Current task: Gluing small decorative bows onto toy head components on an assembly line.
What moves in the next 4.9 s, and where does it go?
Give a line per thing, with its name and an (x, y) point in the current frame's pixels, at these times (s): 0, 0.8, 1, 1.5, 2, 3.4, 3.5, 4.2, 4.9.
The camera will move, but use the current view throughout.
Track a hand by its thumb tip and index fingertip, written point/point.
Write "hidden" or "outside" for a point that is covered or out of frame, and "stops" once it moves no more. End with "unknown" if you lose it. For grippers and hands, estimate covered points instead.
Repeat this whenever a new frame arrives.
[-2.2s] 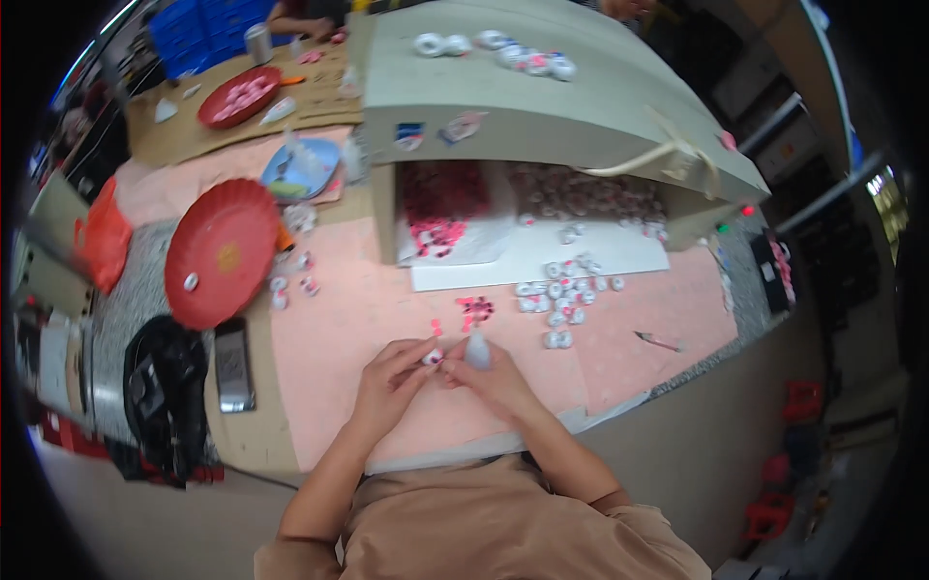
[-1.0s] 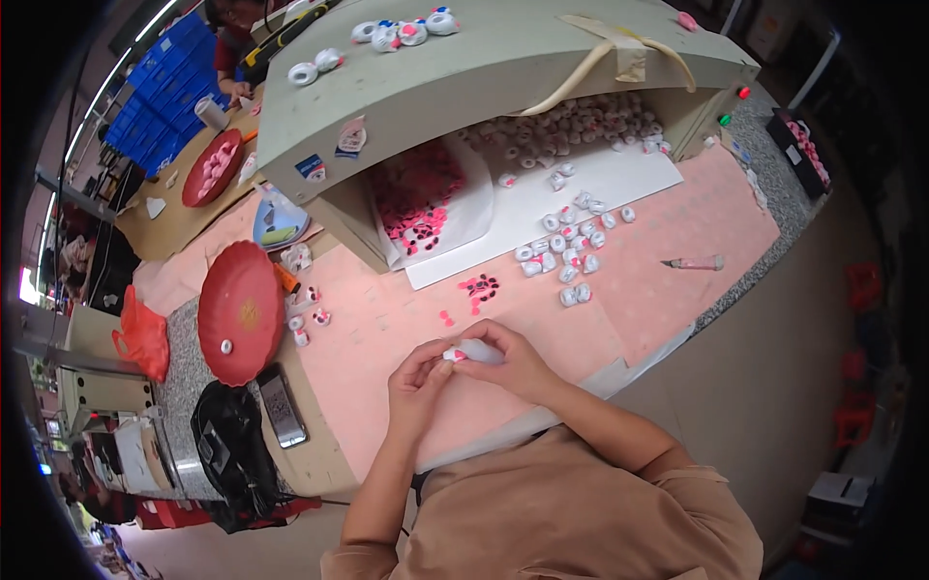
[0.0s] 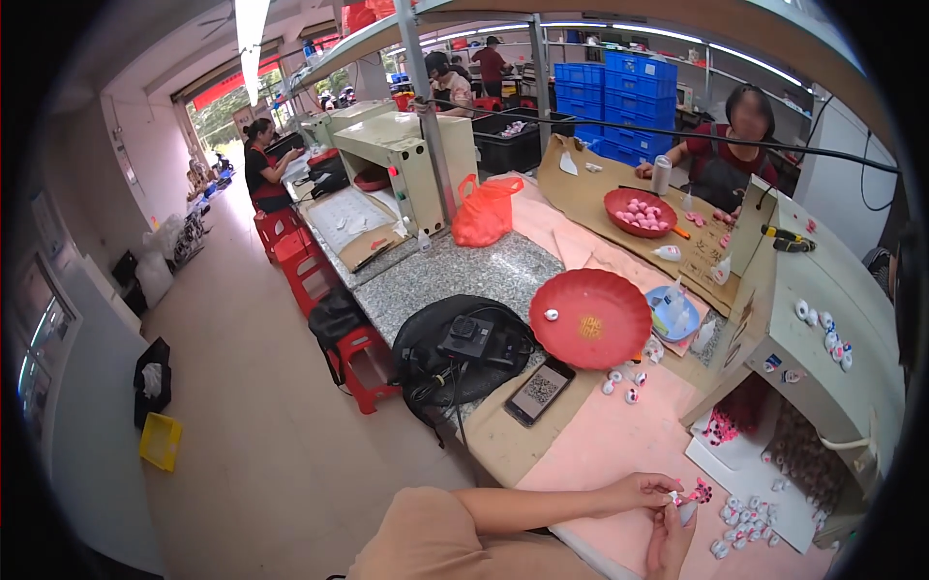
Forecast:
small translucent glue bottle: (687, 512) (689, 520) (688, 524) (682, 525) (680, 522) outside outside (713, 542) (703, 530)
white toy head: (676, 497) (606, 358) (592, 343) (582, 324) stops
white toy head: hidden hidden hidden hidden hidden (728, 512) (727, 515) (678, 492) (668, 497)
left hand: (667, 499)/(680, 492) (614, 369)/(617, 354) (600, 351)/(602, 340) (607, 347)/(614, 343) outside (718, 512)/(728, 508) (719, 517)/(727, 513) (674, 501)/(690, 485) (662, 506)/(680, 488)
right hand: (668, 507)/(685, 491) (676, 512)/(669, 509) (676, 516)/(670, 512) (667, 517)/(664, 513) (668, 514)/(665, 511) (693, 565)/(699, 569) (691, 569)/(698, 571) (699, 538)/(706, 530) (699, 534)/(700, 533)

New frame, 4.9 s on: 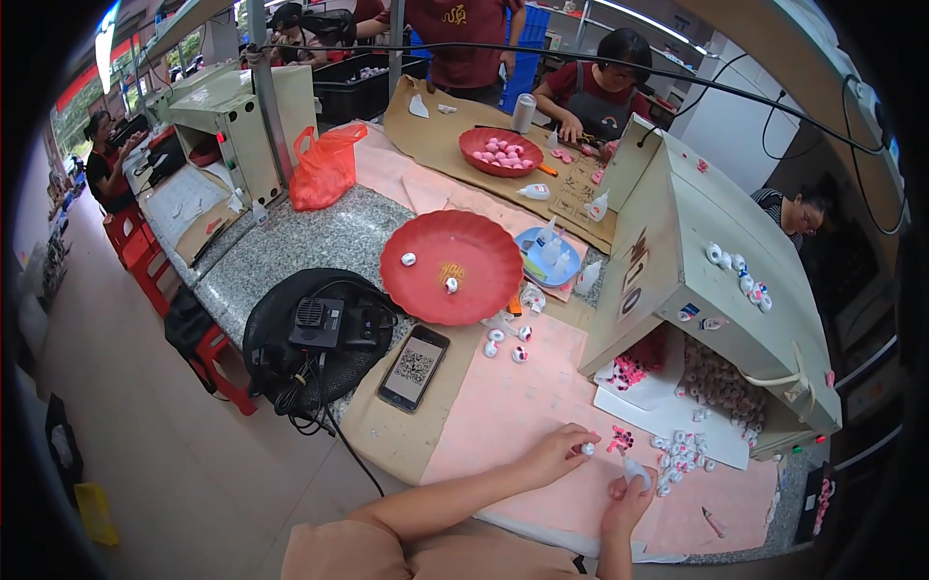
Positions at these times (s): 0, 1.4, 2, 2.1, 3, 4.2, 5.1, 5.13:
small translucent glue bottle: (636, 471) (613, 479) (613, 481) (615, 482) (618, 481) (632, 471) (621, 466) (620, 465)
left hand: (585, 458)/(598, 437) (569, 455)/(585, 436) (571, 455)/(584, 436) (571, 454)/(583, 436) (570, 454)/(579, 436) (582, 449)/(594, 428) (583, 462)/(600, 446) (584, 462)/(600, 446)
right hand: (633, 475)/(634, 474) (603, 476)/(617, 472) (601, 479)/(615, 474) (603, 478)/(616, 474) (611, 476)/(618, 476) (613, 461)/(614, 458) (598, 464)/(599, 464) (597, 465)/(599, 464)

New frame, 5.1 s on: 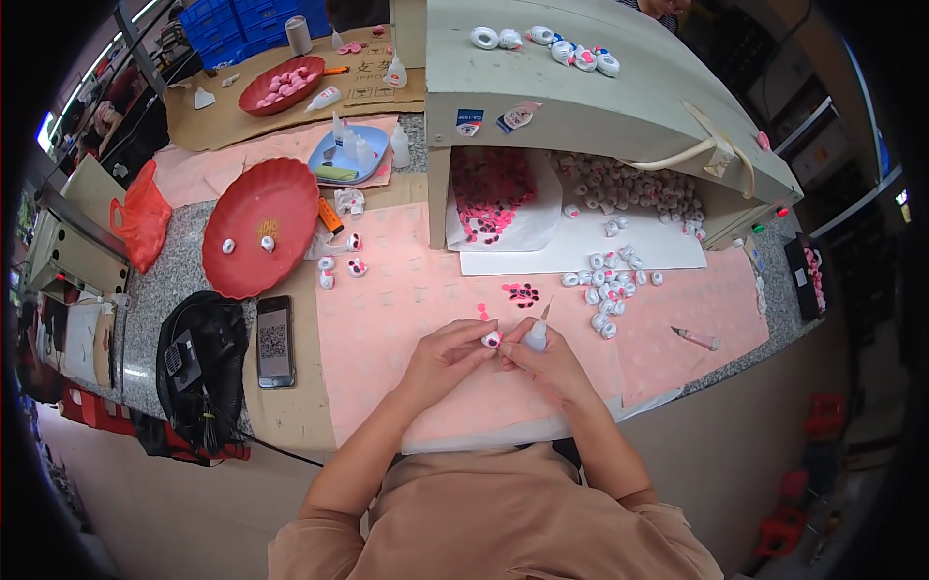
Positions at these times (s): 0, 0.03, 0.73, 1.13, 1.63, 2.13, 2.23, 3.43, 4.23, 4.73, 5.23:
small translucent glue bottle: (536, 336) (534, 335) (536, 336) (563, 343) (567, 368) (574, 349) (570, 344) (531, 358) (533, 359) (533, 360) (540, 336)
white toy head: (491, 339) (489, 340) (501, 337) (366, 295) (337, 289) stops
white toy head: hidden hidden hidden hidden (573, 284) (513, 319) (489, 333) (472, 340) (474, 339) (472, 340) (465, 329)
left hand: (487, 352)/(496, 325) (487, 351)/(496, 325) (490, 346)/(500, 327) (378, 304)/(372, 282) (559, 295)/(569, 277) (515, 330)/(518, 307) (494, 342)/(496, 314) (478, 349)/(480, 324) (476, 351)/(477, 326) (473, 353)/(475, 329) (466, 341)/(461, 315)
right hand: (506, 346)/(509, 345) (506, 347)/(508, 345) (500, 347)/(508, 336) (533, 347)/(528, 337) (543, 377)/(554, 353) (577, 357)/(576, 347) (567, 351)/(570, 342) (517, 361)/(533, 347) (518, 361)/(533, 348) (517, 361)/(534, 349) (520, 341)/(535, 329)

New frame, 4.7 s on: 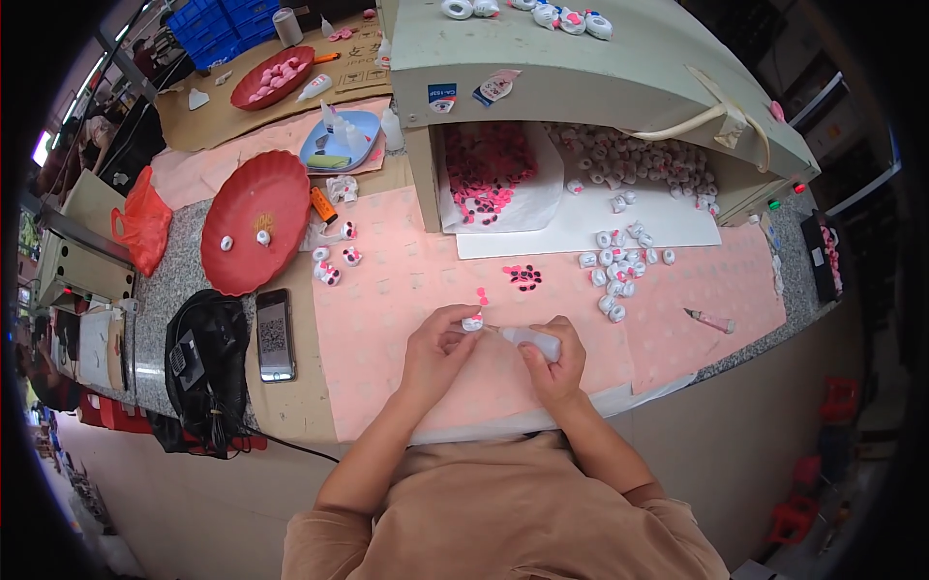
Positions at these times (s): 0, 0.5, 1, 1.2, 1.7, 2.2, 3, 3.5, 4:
small translucent glue bottle: (534, 342) (542, 317) (494, 279) (496, 278) (546, 306) (537, 319) (533, 322) (526, 330) (537, 328)
white toy head: (472, 322) (464, 310) (437, 291) (437, 291) (473, 303) (476, 314) (488, 328) (491, 330) (475, 323)
tiny pink bow: hidden hidden hidden hidden (509, 310) (503, 315) (491, 331) (499, 329) (482, 323)
left hand: (473, 336)/(474, 310) (465, 323)/(459, 296) (440, 305)/(433, 275) (439, 302)/(433, 273) (471, 317)/(465, 285) (478, 330)/(477, 297) (483, 343)/(491, 310) (484, 340)/(492, 317) (457, 328)/(461, 307)
right hand: (518, 344)/(535, 331) (521, 322)/(537, 310) (485, 290)/(498, 276) (489, 292)/(499, 276) (518, 320)/(518, 312) (517, 323)/(517, 317) (503, 334)/(506, 333) (496, 340)/(502, 326) (511, 335)/(506, 323)

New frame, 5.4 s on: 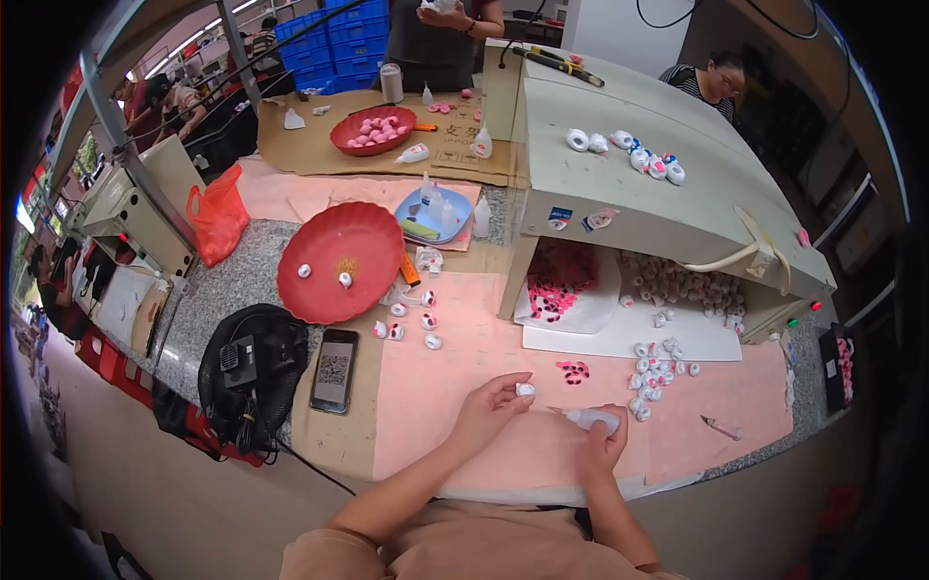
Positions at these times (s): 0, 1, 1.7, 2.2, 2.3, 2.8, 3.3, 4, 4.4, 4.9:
small translucent glue bottle: (594, 420) (575, 423) (579, 426) (580, 422) (578, 423) (582, 386) (593, 399) (576, 406) (570, 413) (573, 413)
white toy head: (524, 390) (536, 393) (535, 394) (535, 395) (535, 393) (519, 386) (527, 394) (539, 401) (546, 402) (520, 382)
tiny pink bow: hidden hidden hidden hidden hidden hidden (558, 394) (537, 407) (547, 408) (514, 386)
left hand: (525, 400)/(529, 377) (522, 409)/(533, 381) (520, 410)/(528, 386) (518, 412)/(526, 387) (518, 411)/(526, 386) (515, 402)/(516, 376) (530, 406)/(534, 380) (531, 414)/(543, 390) (532, 412)/(543, 397) (498, 390)/(502, 374)
right hand: (592, 422)/(595, 415) (564, 425)/(577, 417) (565, 425)/(579, 418) (569, 423)/(582, 416) (568, 424)/(581, 417) (574, 386)/(580, 374) (564, 402)/(566, 399) (548, 412)/(554, 409) (542, 417)/(549, 403) (547, 413)/(545, 396)

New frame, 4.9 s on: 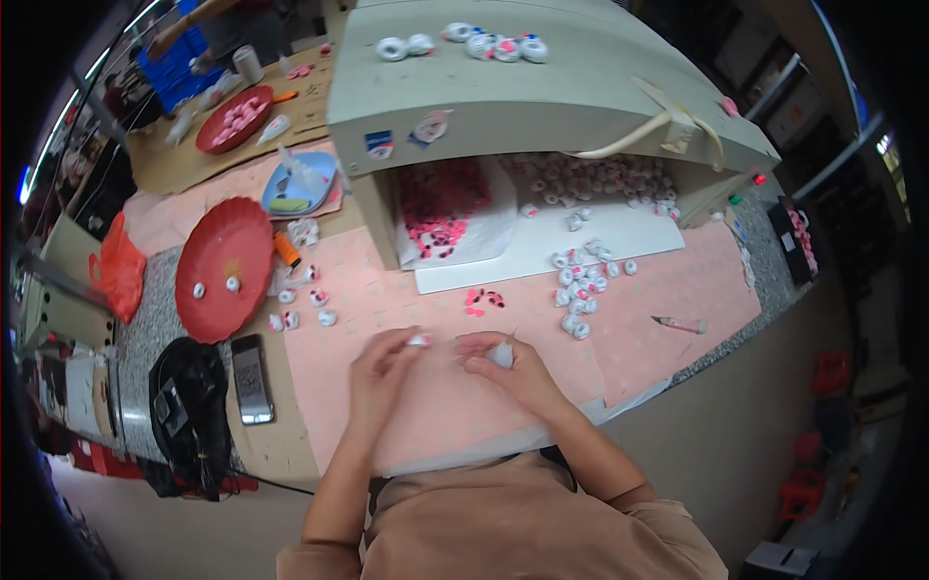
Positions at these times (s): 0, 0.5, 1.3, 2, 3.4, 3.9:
small translucent glue bottle: (501, 354) (582, 331) (527, 345) (515, 360) stops
white toy head: (420, 341) (360, 347) (269, 355) stops
white toy head: hidden hidden (463, 338) (446, 350) stops
left hand: (412, 350)/(412, 331) (530, 306)/(540, 285) (456, 345)/(459, 318) (449, 364)/(443, 338) stops
right hand: (471, 362)/(465, 342) (570, 336)/(581, 325) (519, 357)/(514, 349) (507, 363)/(518, 349) (501, 363)/(513, 353) (504, 357)/(515, 350)

